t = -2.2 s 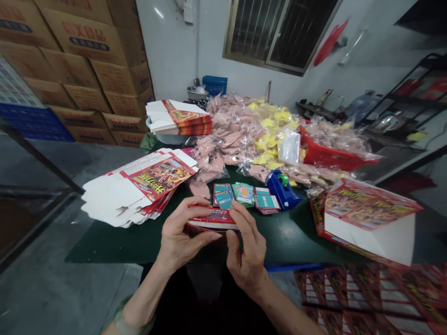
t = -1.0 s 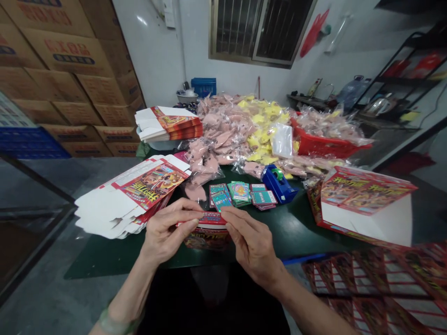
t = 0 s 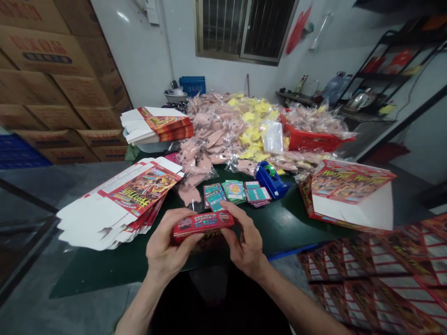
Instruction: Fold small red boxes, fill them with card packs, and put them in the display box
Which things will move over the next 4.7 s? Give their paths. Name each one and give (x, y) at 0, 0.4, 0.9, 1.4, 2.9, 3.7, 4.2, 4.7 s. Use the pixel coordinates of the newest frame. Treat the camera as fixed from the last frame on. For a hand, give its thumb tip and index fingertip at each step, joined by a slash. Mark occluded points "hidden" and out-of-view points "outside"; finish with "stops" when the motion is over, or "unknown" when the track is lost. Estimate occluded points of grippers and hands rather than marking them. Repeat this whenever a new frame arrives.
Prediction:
small red printed box: (203, 228) (208, 229) (213, 220) (212, 220) (203, 234) (321, 252) (376, 183) (369, 193)
left hand: (199, 230)/(196, 217) (193, 228)/(195, 223) (204, 229)/(206, 222) (203, 227)/(205, 221) (203, 229)/(214, 216) (278, 246)/(282, 215) (324, 233)/(332, 219) (302, 231)/(308, 213)
right hand: (226, 229)/(224, 212) (268, 191)/(264, 186) (282, 178)/(283, 180) (285, 176)/(284, 177) (214, 221)/(232, 201) (322, 248)/(309, 228) (390, 180)/(384, 170) (360, 177)/(375, 154)

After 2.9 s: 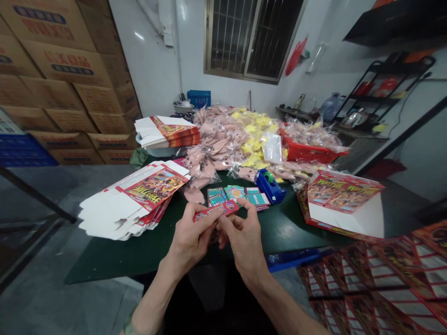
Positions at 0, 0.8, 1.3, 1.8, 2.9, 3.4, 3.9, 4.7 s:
small red printed box: (217, 216) (301, 241) (366, 192) (358, 199) hidden (353, 197) stops
small red printed box: (151, 189) (151, 189) (151, 189) (151, 189) (153, 190) (203, 201) (221, 207) (208, 215)
left hand: (211, 222)/(221, 210) (276, 239)/(279, 211) (320, 238)/(327, 225) (298, 230)/(303, 214) (146, 209)/(129, 190) (203, 218)/(179, 193) (219, 212)/(213, 205) (206, 222)/(198, 208)
right hand: (221, 214)/(236, 200) (314, 242)/(303, 225) (379, 191)/(374, 181) (350, 185)/(362, 166) (161, 167)/(166, 169) (199, 193)/(207, 201) (244, 185)/(247, 180) (227, 203)/(226, 198)

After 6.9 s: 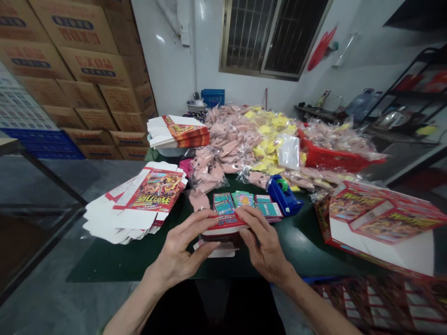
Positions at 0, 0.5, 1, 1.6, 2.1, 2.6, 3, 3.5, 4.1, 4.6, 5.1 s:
left hand: (213, 239)/(220, 222) (218, 231)/(222, 227) (220, 243)/(220, 228) (219, 235)/(220, 220) (221, 234)/(219, 225) (218, 232)/(219, 225) stops
right hand: (244, 230)/(235, 212) (240, 230)/(235, 217) (241, 236)/(247, 210) (229, 237)/(241, 207) (237, 232)/(231, 217) (300, 195)/(299, 196) (294, 194)/(295, 197) (303, 191)/(301, 192) (299, 205)/(297, 206) (275, 231)/(287, 211) (233, 224)/(247, 213)

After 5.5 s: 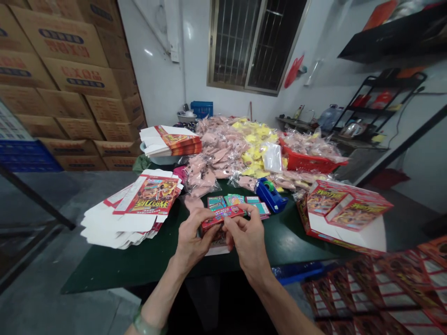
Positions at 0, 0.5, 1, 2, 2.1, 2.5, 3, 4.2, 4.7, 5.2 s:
small red printed box: (221, 224) (221, 221) (228, 229) (194, 240) (190, 241) (222, 248) (221, 247) (220, 240) (180, 244) (180, 243)
pink toy in clear bag: hidden hidden hidden (219, 174) (225, 171) (230, 183) (223, 205) (216, 242) (178, 246) (180, 241)
left hand: (217, 225)/(217, 217) (215, 219)/(226, 204) (194, 242)/(187, 228) unknown
right hand: (226, 217)/(237, 209) (223, 227)/(235, 218) (252, 218)/(267, 200) (216, 169)/(217, 173) (226, 166)/(226, 171) (235, 192)/(237, 183) (238, 207)/(236, 211) (228, 246)/(215, 238) (243, 211)/(239, 204) (240, 208)/(240, 210)

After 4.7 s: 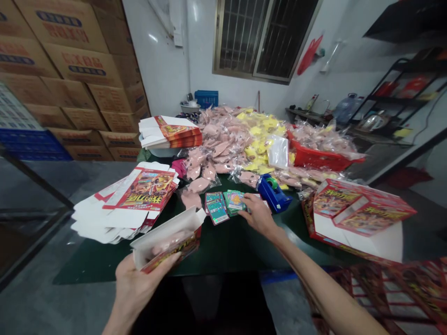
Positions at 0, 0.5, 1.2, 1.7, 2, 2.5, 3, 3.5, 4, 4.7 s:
small red printed box: (170, 244) (170, 243) (171, 243) (167, 239) (188, 236) (204, 237) (205, 232) (202, 239) (200, 241) (199, 246)
pink toy in clear bag: (168, 246) (170, 241) (169, 240) (166, 239) (182, 239) (198, 243) hidden hidden hidden hidden
small bunch of picture cards: hidden (250, 202) (226, 207) (225, 205) (234, 183) (208, 230) (204, 225) (204, 224) hidden hidden
left hand: (173, 255)/(161, 250) (175, 251)/(163, 248) (175, 251)/(165, 246) (171, 248)/(163, 247) (187, 250)/(183, 237) (206, 256)/(204, 236) (196, 244)/(174, 215) (180, 229)/(189, 226) (180, 230)/(181, 237) (190, 234)/(192, 234)
right hand: (242, 210)/(238, 203) (239, 206)/(239, 208) (219, 214)/(219, 216) (214, 211)/(219, 214) (245, 185)/(243, 169) (228, 223)/(215, 217) (219, 234)/(231, 211) (225, 229)/(220, 221) (231, 237)/(223, 229) (226, 237)/(216, 229)

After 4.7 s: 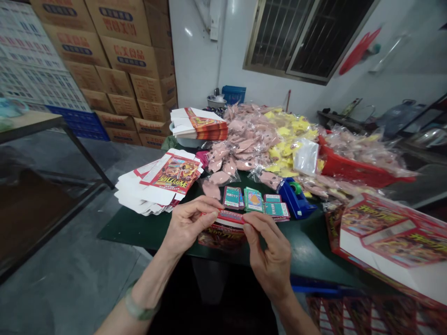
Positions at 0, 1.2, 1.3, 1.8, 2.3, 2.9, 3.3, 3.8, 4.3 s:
small red printed box: (223, 230) (232, 217) (232, 216) (231, 216) (230, 217) (234, 219) (233, 215) (259, 243) (368, 272)
left hand: (216, 217)/(218, 217) (227, 220)/(225, 210) (228, 219)/(226, 209) (227, 220)/(225, 210) (226, 219)/(225, 210) (226, 218)/(222, 202) (226, 220)/(241, 214) (250, 239)/(262, 221) (336, 256)/(363, 241)
right hand: (250, 227)/(242, 218) (308, 196)/(308, 199) (306, 196)/(305, 199) (309, 196)/(308, 198) (298, 208)/(298, 209) (244, 219)/(268, 196) (237, 212)/(255, 199) (278, 258)/(282, 226) (402, 292)/(403, 269)

